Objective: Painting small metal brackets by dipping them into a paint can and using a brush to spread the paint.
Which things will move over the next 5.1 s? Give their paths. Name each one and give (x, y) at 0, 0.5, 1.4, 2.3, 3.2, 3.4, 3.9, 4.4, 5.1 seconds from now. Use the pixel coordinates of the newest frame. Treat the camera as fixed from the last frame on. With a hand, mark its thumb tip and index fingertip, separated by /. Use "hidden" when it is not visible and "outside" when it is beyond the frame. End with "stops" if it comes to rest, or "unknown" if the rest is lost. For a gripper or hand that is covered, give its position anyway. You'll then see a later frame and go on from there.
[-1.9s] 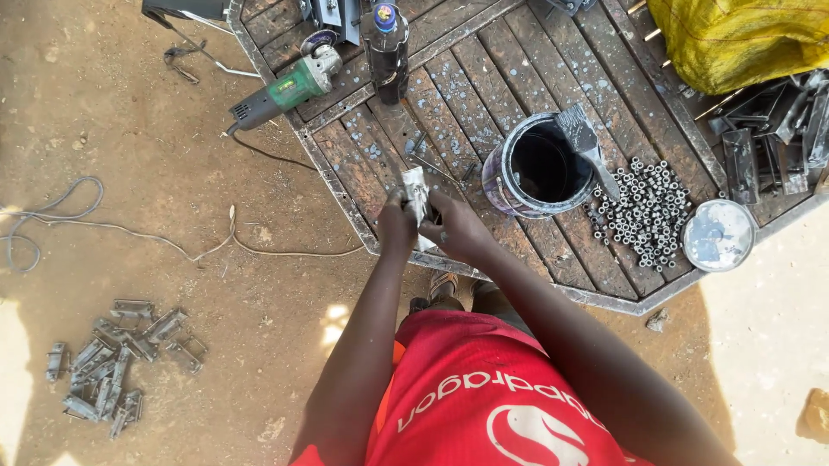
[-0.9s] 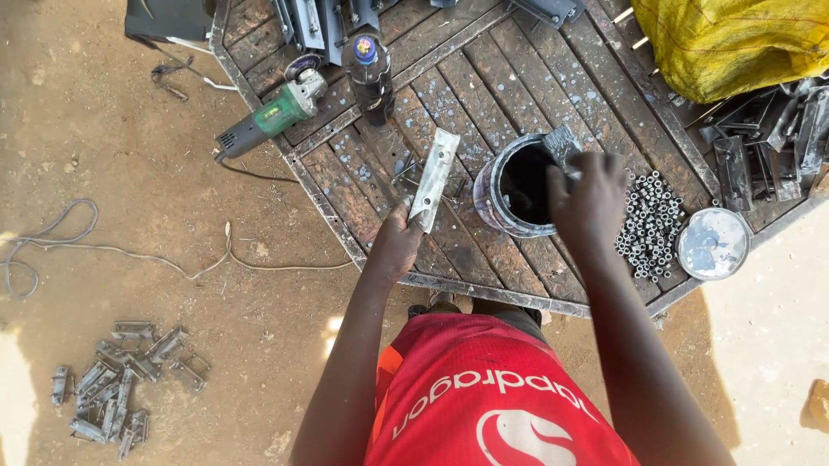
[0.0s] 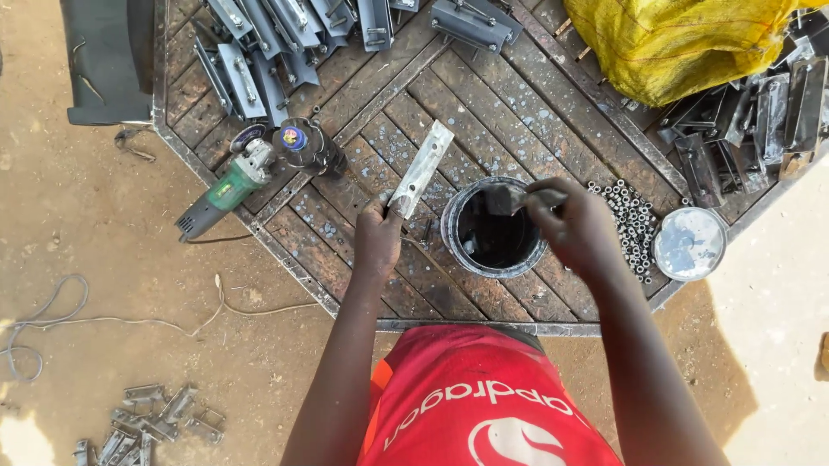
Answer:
metal angle bracket with holes: (421, 170) (410, 181) (445, 197) (484, 226) (480, 219) (497, 220) (492, 218) (494, 201) (500, 193)
paint brush: (521, 199) (508, 221) (559, 231) (537, 231) (608, 222) (548, 232) (553, 228) (573, 220) (565, 232)
left hand: (399, 203)/(399, 194) (397, 209)/(399, 207) (404, 212)/(409, 225) (444, 215)/(450, 239) (426, 221)/(435, 238) (445, 221)/(452, 243) (437, 222)/(447, 233) (445, 217)/(442, 234) (445, 215)/(448, 233)
right hand: (528, 206)/(525, 192) (508, 227)/(505, 216) (594, 226)/(580, 228) (582, 226)/(561, 228) (641, 226)/(627, 223) (588, 231)/(569, 230) (592, 221)/(575, 221) (574, 245)/(571, 232) (562, 262)/(565, 244)

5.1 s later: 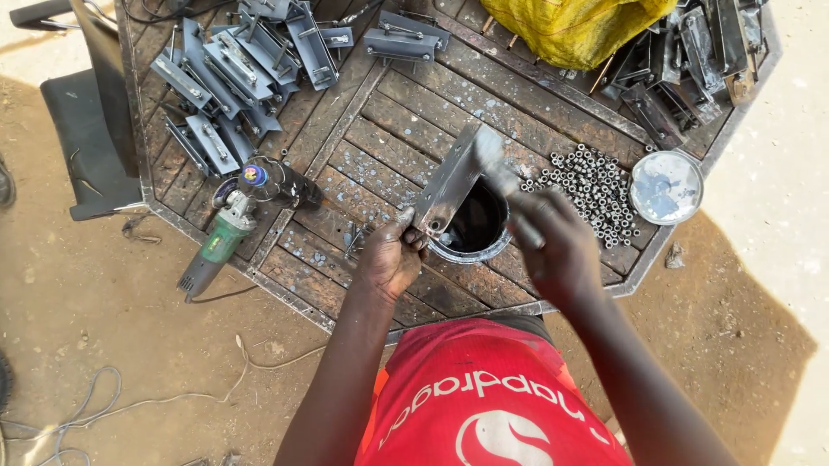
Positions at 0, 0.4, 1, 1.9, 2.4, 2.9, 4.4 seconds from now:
metal angle bracket with holes: (455, 179) (452, 170) (472, 179) (447, 170) (476, 181) (462, 191) (458, 210)
paint brush: (508, 192) (503, 207) (518, 198) (486, 246) (494, 236) (600, 180) (519, 180)
left hand: (410, 211)/(416, 226) (418, 206)/(421, 215) (429, 209)/(428, 214) (413, 206)/(416, 212) (435, 213)/(435, 220) (423, 217)/(423, 208) (416, 210)/(429, 220)
right hand: (511, 220)/(508, 202) (517, 232)/(504, 211) (555, 195)/(533, 201) (505, 270)/(493, 255) (534, 227)/(516, 235) (643, 182)/(620, 176) (553, 163)/(535, 173)

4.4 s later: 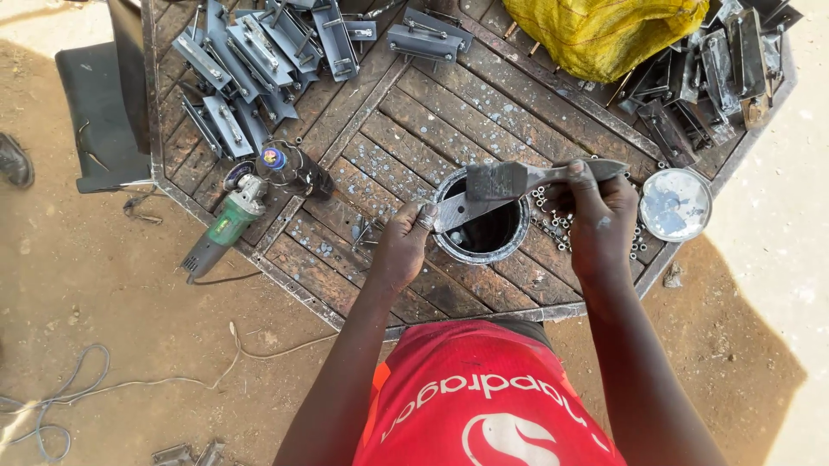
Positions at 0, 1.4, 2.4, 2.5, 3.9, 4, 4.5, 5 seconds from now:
metal angle bracket with holes: (473, 205) (470, 208) (461, 204) (457, 197) (456, 179) (433, 185) (396, 211) (394, 201)
paint brush: (539, 177) (495, 226) (535, 220) (565, 214) (584, 156) (577, 162) (536, 198) (471, 215)
left hand: (431, 202)/(442, 214) (472, 226)/(463, 219) (424, 217)/(432, 224) (420, 214)/(426, 232) (416, 204)/(422, 214) (404, 207)/(402, 213) (353, 234)/(366, 238) (357, 221)/(370, 233)
right hand: (575, 162)/(555, 172) (475, 226)/(486, 223) (537, 205)/(522, 197) (599, 176)/(561, 191) (592, 162)/(589, 153) (584, 165)/(583, 158) (545, 192)/(543, 192) (467, 209)/(472, 205)

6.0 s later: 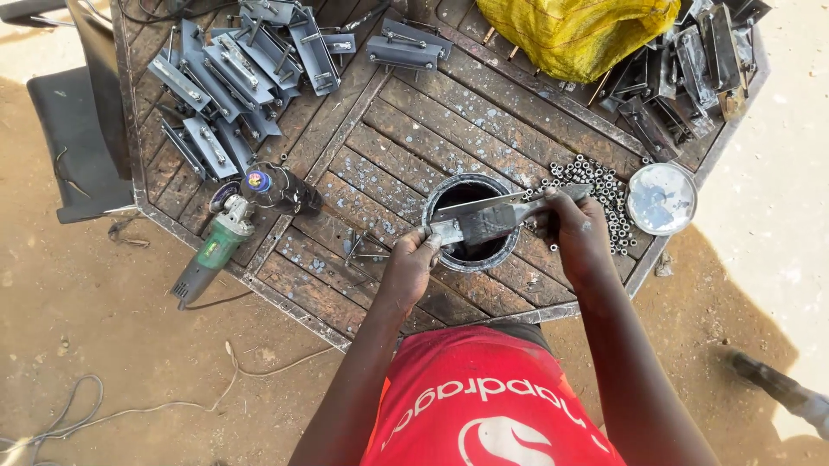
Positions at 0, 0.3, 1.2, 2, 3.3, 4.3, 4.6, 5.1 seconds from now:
metal angle bracket with holes: (474, 219) (476, 219) (456, 209) (469, 194) (461, 186) (472, 187) (456, 193) (469, 208)
paint brush: (521, 211) (516, 213) (572, 190) (500, 193) (562, 167) (546, 176) (593, 164) (558, 182)
left hand: (440, 235)/(448, 244) (447, 234)/(453, 239) (416, 233)/(424, 236) (426, 218)/(431, 214) (422, 215)/(427, 229) (433, 214)/(438, 225) (419, 224)/(425, 232) (433, 235)/(442, 246)
right hand: (550, 191)/(540, 208) (544, 193)/(532, 211) (600, 185)/(588, 184) (520, 203)/(509, 192) (593, 181)/(583, 167) (565, 189)/(555, 176) (613, 170)/(604, 161) (593, 188)/(583, 174)

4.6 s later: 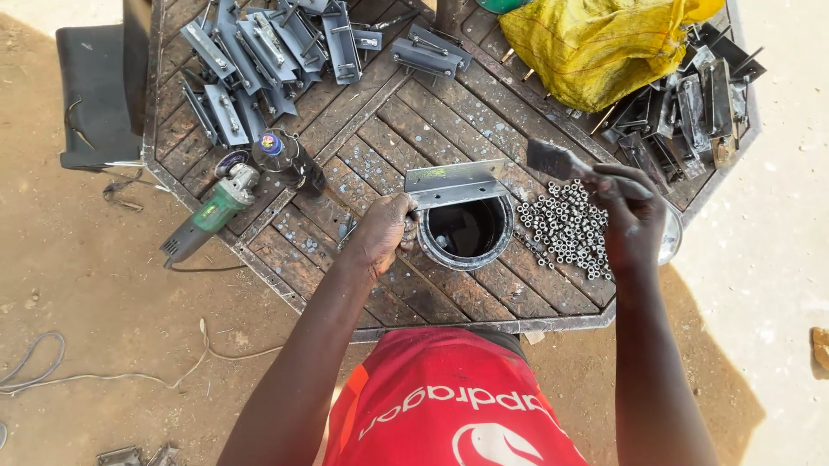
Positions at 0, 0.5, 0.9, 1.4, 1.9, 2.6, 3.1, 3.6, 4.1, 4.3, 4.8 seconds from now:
metal angle bracket with holes: (456, 184) (467, 197) (484, 196) (468, 197) (466, 200) (502, 212) (490, 214) (427, 192) (398, 218) (400, 217) (394, 235)
paint brush: (586, 172) (551, 179) (526, 183) (560, 174) (591, 159) (554, 179) (582, 152) (547, 174) (487, 207) stops
left hand: (417, 209)/(421, 217) (429, 219)/(435, 230) (449, 222)/(455, 232) (438, 229)/(446, 236) (438, 230)/(437, 232) (495, 216)/(475, 234) (442, 228)/(449, 236) (401, 234)/(414, 238) (385, 256)/(395, 265) (391, 259)/(400, 265) (387, 285)/(401, 282)
right hand: (604, 179)/(596, 171) (583, 192)/(576, 180) (565, 187)/(553, 184) (603, 172)/(593, 166) (626, 149)/(614, 155) (590, 155)/(592, 165) (633, 141)/(631, 146) (575, 186)/(564, 168) (500, 272)/(495, 236) (493, 249)/(488, 234) (399, 272)/(403, 265)

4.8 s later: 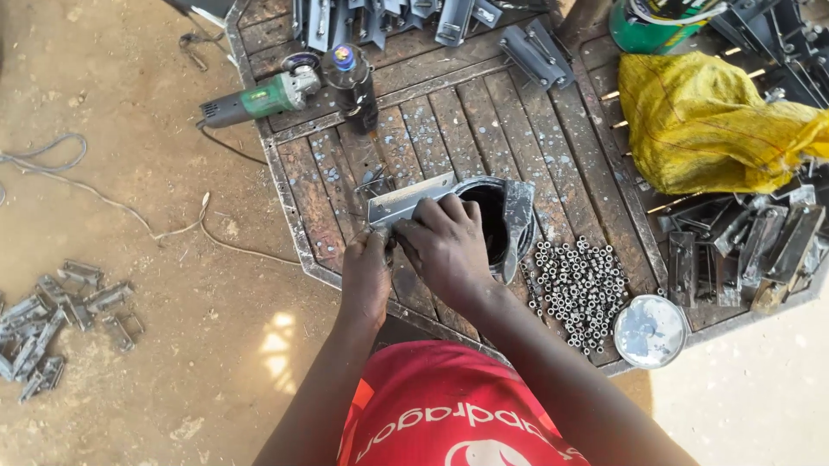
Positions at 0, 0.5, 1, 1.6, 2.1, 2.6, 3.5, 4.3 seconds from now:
metal angle bracket with holes: (411, 201) (373, 203) (358, 207) (327, 205) (295, 203) (286, 174) (365, 190) (448, 196)
paint brush: (516, 227) (516, 227) (516, 227) (516, 227) (516, 227) (516, 227) (514, 223) (576, 169)
left hand: (380, 244)/(393, 249) (356, 221)/(371, 234) (341, 214)/(341, 204) (306, 203)/(305, 204) (264, 215)/(270, 221) (254, 198)/(261, 201) (322, 214)/(326, 210) (404, 197)/(407, 199)
right hand: (395, 235)/(403, 231) (366, 224)/(372, 223) (373, 216)/(371, 210) (369, 191)/(357, 171) (375, 196)/(386, 200) (387, 182)/(384, 193) (481, 260)/(521, 247) (629, 176)/(628, 168)

